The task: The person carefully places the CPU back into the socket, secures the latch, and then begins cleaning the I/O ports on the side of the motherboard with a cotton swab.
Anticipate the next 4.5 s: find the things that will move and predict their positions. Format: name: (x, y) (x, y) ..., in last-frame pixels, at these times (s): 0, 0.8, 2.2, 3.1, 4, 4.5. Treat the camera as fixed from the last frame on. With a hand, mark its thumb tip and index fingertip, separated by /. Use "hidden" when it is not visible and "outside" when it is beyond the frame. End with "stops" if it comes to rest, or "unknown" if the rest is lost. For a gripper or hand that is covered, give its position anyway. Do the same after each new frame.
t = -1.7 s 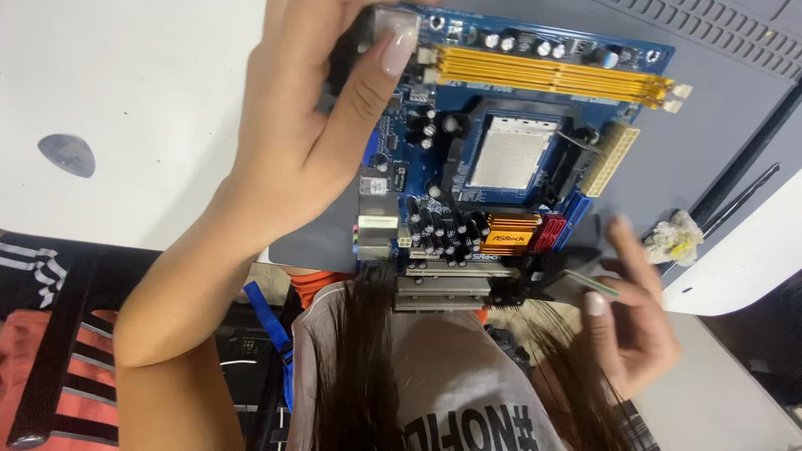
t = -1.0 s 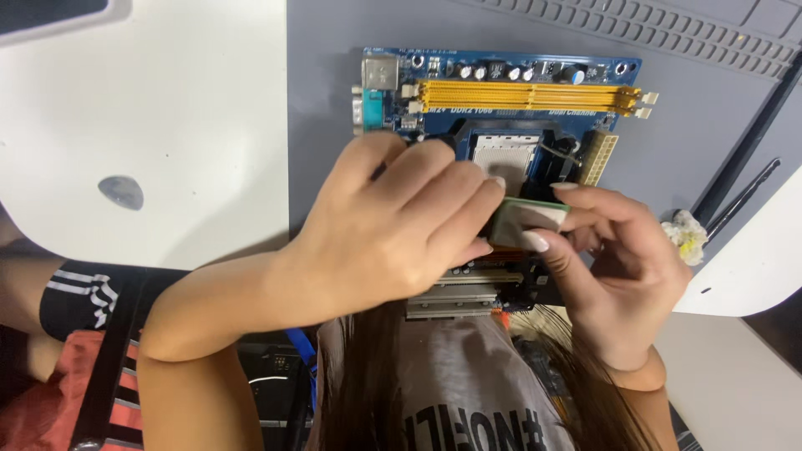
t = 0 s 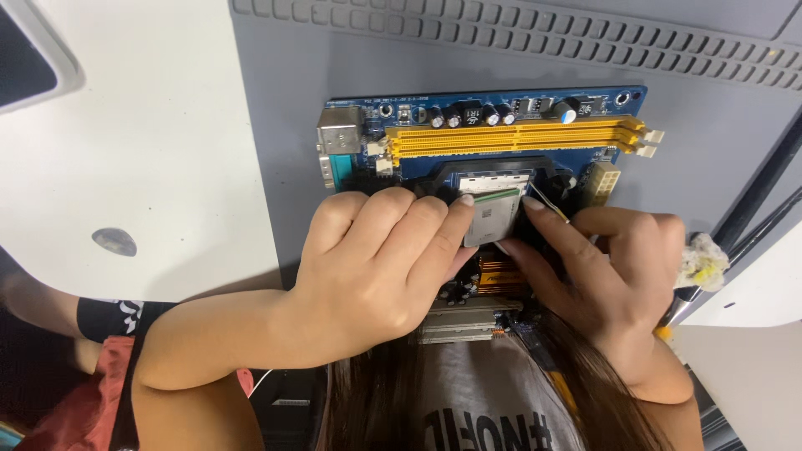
left hand: (471, 234)/(461, 204) (465, 217)/(447, 224) (470, 223)/(453, 219) (484, 233)/(484, 188) (478, 233)/(475, 207) (482, 235)/(479, 202)
right hand: (509, 234)/(541, 204) (510, 230)/(533, 204) (508, 229)/(528, 213) (511, 230)/(524, 215) (505, 236)/(533, 217) (513, 249)/(545, 221)

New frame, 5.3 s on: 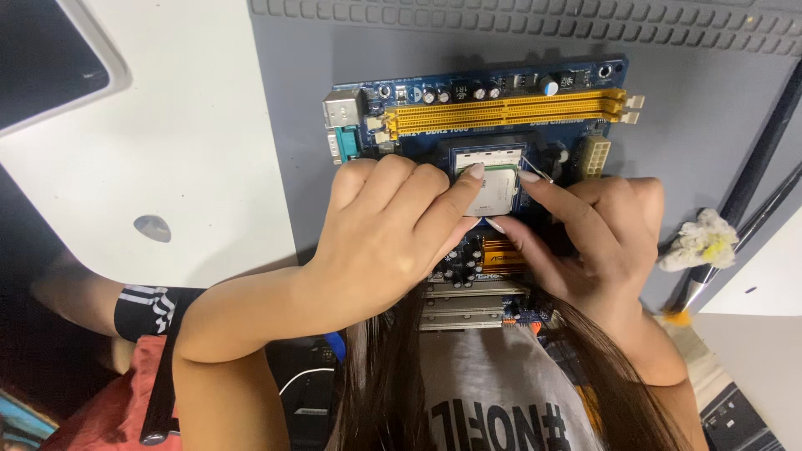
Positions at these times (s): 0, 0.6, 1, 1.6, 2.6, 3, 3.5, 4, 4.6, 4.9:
left hand: (475, 206)/(473, 177) (471, 200)/(470, 174) (476, 201)/(471, 174) (475, 207)/(472, 176) (471, 239)/(420, 265) (466, 240)/(412, 271) (464, 239)/(416, 268) (460, 237)/(417, 264) (415, 245)/(403, 280) (423, 234)/(403, 278)
right hand: (495, 218)/(531, 179) (496, 218)/(531, 181) (501, 213)/(534, 182) (506, 210)/(519, 182) (492, 203)/(515, 155) (504, 200)/(523, 157) (502, 202)/(525, 158) stops

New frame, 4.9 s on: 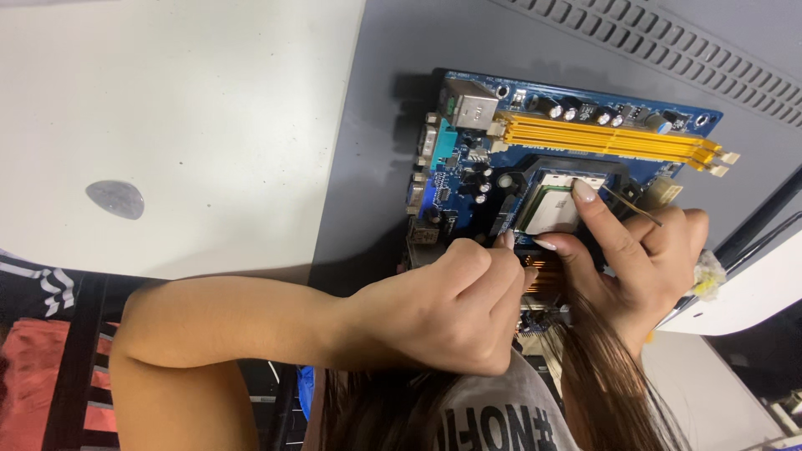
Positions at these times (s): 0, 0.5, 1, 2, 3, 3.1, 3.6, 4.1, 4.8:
left hand: (514, 265)/(468, 304) (519, 292)/(466, 304) (510, 288)/(467, 306) (525, 258)/(466, 305) (540, 272)/(504, 255) (542, 273)/(504, 258) (529, 270)/(494, 268) (531, 281)/(498, 267) (526, 266)/(480, 285)
right hand: (549, 227)/(588, 188) (546, 227)/(587, 186) (552, 232)/(591, 188) (544, 228)/(583, 187) (548, 243)/(617, 250) (527, 246)/(605, 230) (499, 243)/(593, 228) (537, 248)/(597, 219) (553, 229)/(575, 198)

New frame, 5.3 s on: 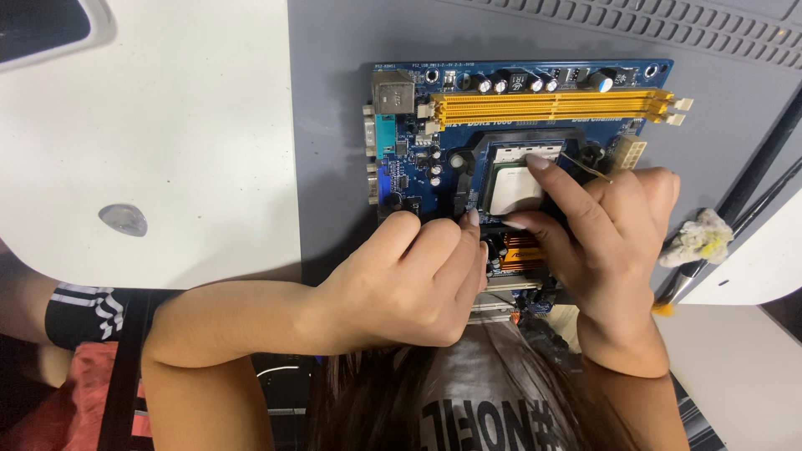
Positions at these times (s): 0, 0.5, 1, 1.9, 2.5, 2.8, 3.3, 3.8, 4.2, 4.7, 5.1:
square silver CPU with green edge: (516, 189) (520, 190) (520, 192) (522, 196) (523, 191) (522, 189) (520, 180) (525, 178) (533, 180) (525, 187) (531, 177)
left hand: (489, 241)/(457, 250) (486, 234)/(458, 235) (492, 225)/(449, 259) (505, 238)/(485, 210) (505, 239)/(480, 211) (502, 236)/(475, 211) (498, 238)/(473, 214) (508, 231)/(480, 209) (517, 199)/(513, 168) (499, 194)/(505, 170) (516, 200)/(500, 164)
right hand: (516, 209)/(541, 160) (520, 209)/(549, 163) (521, 215)/(559, 168) (532, 219)/(573, 201) (530, 205)/(570, 184) (524, 211)/(554, 170) (518, 211)/(551, 167) (593, 215)/(620, 202) (637, 238)/(652, 206) (646, 218)/(656, 205) (590, 215)/(606, 208)

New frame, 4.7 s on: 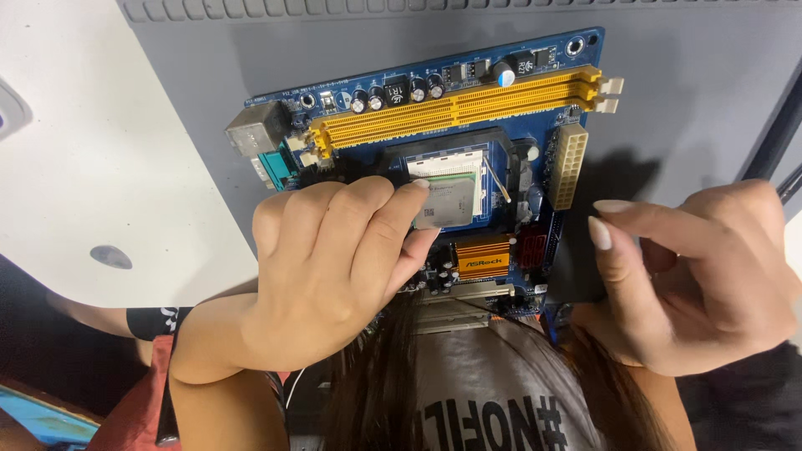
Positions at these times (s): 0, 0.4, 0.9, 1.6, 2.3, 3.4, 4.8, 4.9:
square silver CPU with green edge: (445, 202) (443, 193) (441, 190) (442, 198) (438, 199) (445, 197) (440, 205) (435, 215)
left hand: (421, 210)/(413, 189) (429, 220)/(405, 183) (428, 213)/(408, 184) (410, 228)/(405, 174) (386, 206)/(375, 216) (415, 240)/(389, 210) (420, 236)/(391, 210) (416, 232)/(387, 221)
right hand: (602, 223)/(614, 207) (532, 224)/(547, 216) (539, 213)/(539, 217) (458, 229)/(489, 179) (462, 219)/(487, 170) (467, 214)/(500, 172) (447, 212)/(434, 185) (457, 222)/(442, 199)

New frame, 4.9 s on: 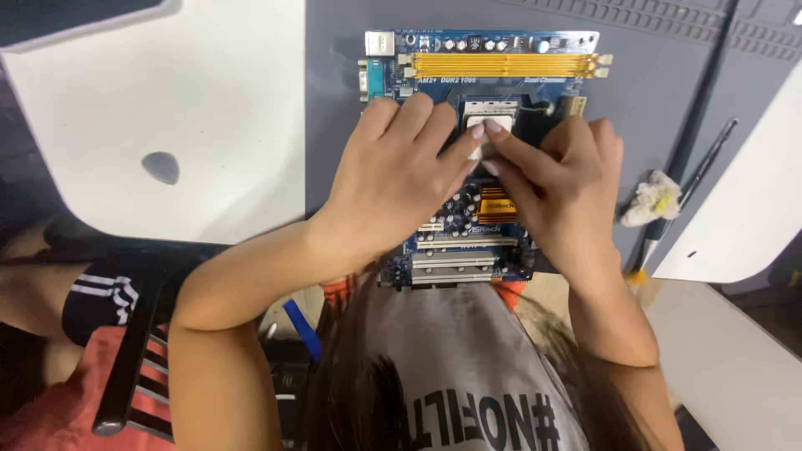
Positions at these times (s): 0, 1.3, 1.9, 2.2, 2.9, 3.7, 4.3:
thin metal socket latch lever: (534, 109) (534, 109) (534, 109) (534, 109) (534, 109) (531, 111) (517, 126)
left hand: (473, 150)/(458, 134) (474, 182)/(470, 145) (471, 189)/(480, 137) (472, 190)/(481, 134) (480, 204)/(480, 150) (511, 198)/(503, 138) (511, 199)/(501, 137)
right hand: (498, 153)/(498, 123) (493, 201)/(489, 157) (504, 186)/(484, 139) (492, 191)/(484, 142) (498, 194)/(482, 153) (568, 164)/(552, 136) (543, 152)/(524, 136)

